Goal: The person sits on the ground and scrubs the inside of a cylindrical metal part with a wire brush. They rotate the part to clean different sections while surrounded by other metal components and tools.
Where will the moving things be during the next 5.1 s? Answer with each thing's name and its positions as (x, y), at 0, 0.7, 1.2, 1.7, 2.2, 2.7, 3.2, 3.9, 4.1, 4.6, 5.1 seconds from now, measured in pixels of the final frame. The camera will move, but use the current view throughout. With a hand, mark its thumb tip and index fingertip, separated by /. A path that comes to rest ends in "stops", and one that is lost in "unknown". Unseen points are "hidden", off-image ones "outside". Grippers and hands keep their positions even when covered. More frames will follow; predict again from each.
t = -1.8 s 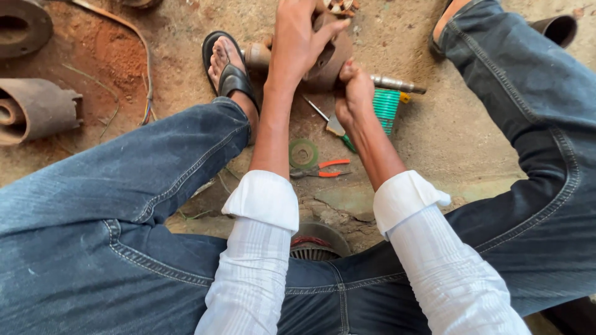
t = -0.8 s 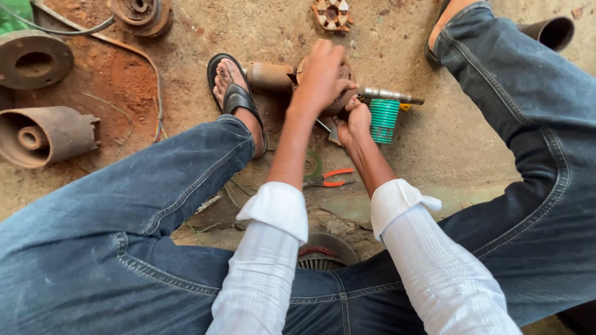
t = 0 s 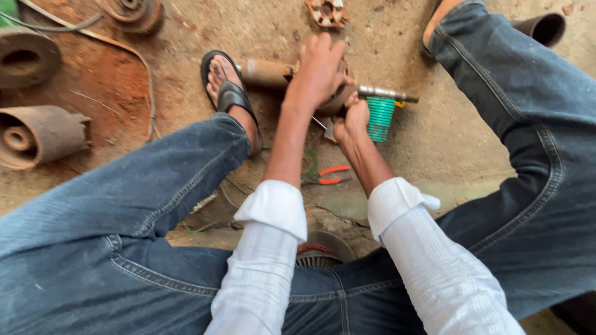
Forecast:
rusty cylindrical metal housing: (333, 87) (319, 59) (302, 75) (305, 63) (295, 67) stops
small abrasive scrubbing piece: (330, 134) (330, 134) (330, 134) (330, 134) (330, 134) (331, 125) (323, 127) (309, 80) (308, 84) stops
left hand: (353, 82)/(340, 51) (291, 67)/(282, 65) (275, 61)/(266, 70) (298, 65)/(277, 56) (290, 67)/(267, 57) (290, 72)/(266, 53) (295, 71)/(266, 53) (294, 64)/(266, 54) stops
right hand: (347, 101)/(351, 101) (311, 62)/(317, 70) (283, 105)/(283, 104) (291, 93)/(293, 91) (316, 88)/(320, 87) (324, 132)/(342, 119) (329, 135)/(337, 121) (311, 90)/(311, 63) (305, 94)/(315, 81) (309, 95)/(309, 94) (306, 97)/(299, 86)

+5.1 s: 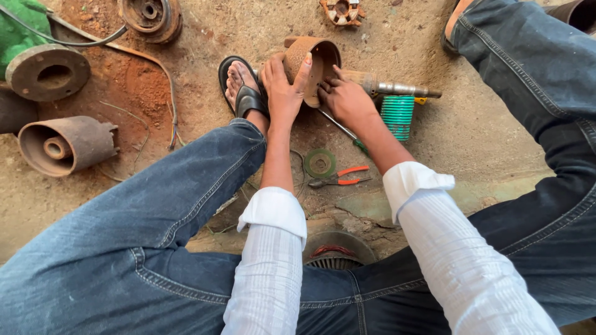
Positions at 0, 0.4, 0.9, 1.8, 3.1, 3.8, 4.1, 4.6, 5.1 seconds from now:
small abrasive scrubbing piece: (323, 86) (319, 99) (317, 100) (330, 83) (324, 83) (322, 95) (323, 93) (327, 86) (324, 87)
left hand: (309, 64)/(286, 56) (308, 62)/(286, 57) (307, 63)/(284, 56) (311, 69)/(285, 59) (310, 73)/(282, 62) (310, 73)/(284, 61) (311, 74)/(283, 60) stops
right hand: (326, 98)/(318, 86) (333, 109)/(313, 99) (319, 107)/(310, 98) (343, 90)/(337, 84) (333, 91)/(338, 94) (337, 95)/(339, 96) (337, 99)/(342, 100) (336, 99)/(342, 100) (335, 97)/(336, 94)

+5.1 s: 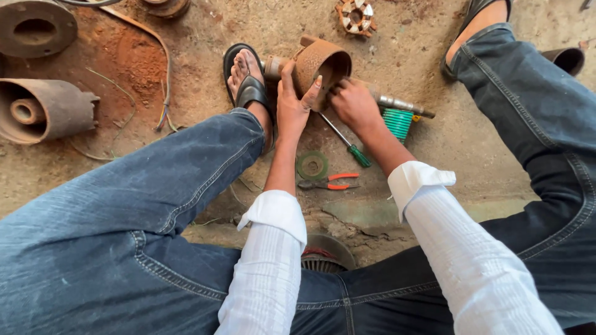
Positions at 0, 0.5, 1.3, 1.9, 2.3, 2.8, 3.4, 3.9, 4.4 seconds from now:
small abrasive scrubbing piece: (331, 92) (331, 90) (320, 99) (323, 101) (315, 106) (316, 103) (317, 104) (318, 106) hidden
right hand: (336, 103)/(337, 101) (335, 101)/(340, 104) (328, 102)/(327, 98) (333, 106)/(334, 104) (326, 108)/(328, 107) (328, 103)/(329, 103) (336, 93)/(336, 94) (333, 108)/(335, 110) (334, 92)/(332, 75)

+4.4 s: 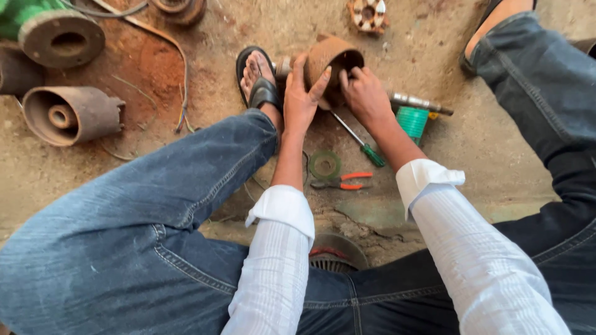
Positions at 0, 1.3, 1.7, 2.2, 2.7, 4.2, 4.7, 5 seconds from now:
rusty cylindrical metal housing: (335, 67) (317, 75) (318, 70) (332, 72) (334, 71) (332, 74) (334, 71) (328, 78)
left hand: (328, 74)/(305, 55) (316, 76)/(304, 61) (313, 74)/(291, 56) (324, 78)/(304, 58) (328, 76)/(307, 55) (326, 80)/(307, 59) (328, 82)/(307, 62) (325, 90)/(305, 72)
right hand: (347, 89)/(344, 72) (325, 111)/(330, 102) (328, 83)/(331, 81) (334, 93)/(334, 88) (341, 101)/(339, 76) (329, 106)/(330, 88) (342, 107)/(340, 82) (343, 93)/(339, 82)

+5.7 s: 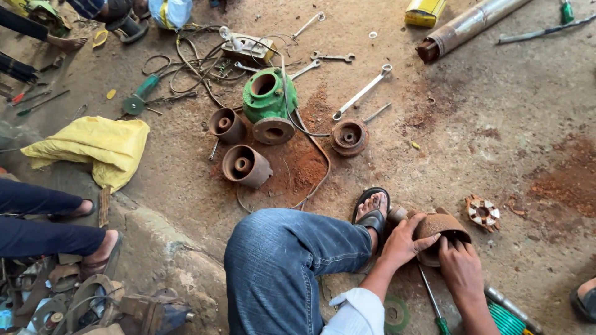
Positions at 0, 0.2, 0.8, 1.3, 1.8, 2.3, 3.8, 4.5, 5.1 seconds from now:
rusty cylindrical metal housing: (441, 238) (444, 238) (443, 241) (441, 239) (443, 239) (445, 240) (453, 233) (447, 233) (447, 234)
right hand: (448, 253)/(447, 244) (437, 259)/(440, 241) (454, 261)/(449, 242) (455, 248)/(453, 238) (447, 259)/(447, 259) (441, 257)/(438, 249) (445, 262)/(450, 242) (443, 258)/(451, 241) (454, 251)/(460, 236)

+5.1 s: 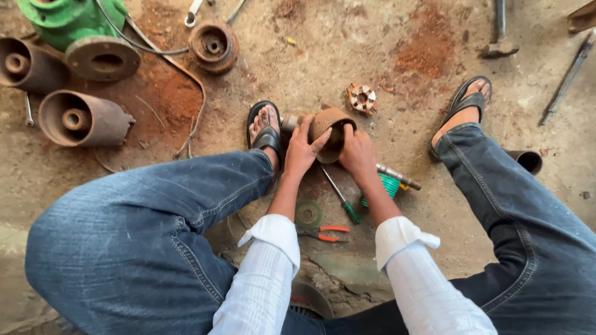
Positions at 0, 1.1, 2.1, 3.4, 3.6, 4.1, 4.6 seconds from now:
small abrasive scrubbing piece: hidden (375, 138) (337, 150) (340, 148) (331, 157) stops
left hand: (330, 133)/(312, 114) (339, 118)/(322, 106) (343, 122)/(323, 110) (341, 117)/(319, 107) stops
right hand: (343, 146)/(344, 130) (379, 135)/(385, 129) (343, 153)/(339, 147) (346, 154)/(341, 149) (337, 163)/(330, 158) stops

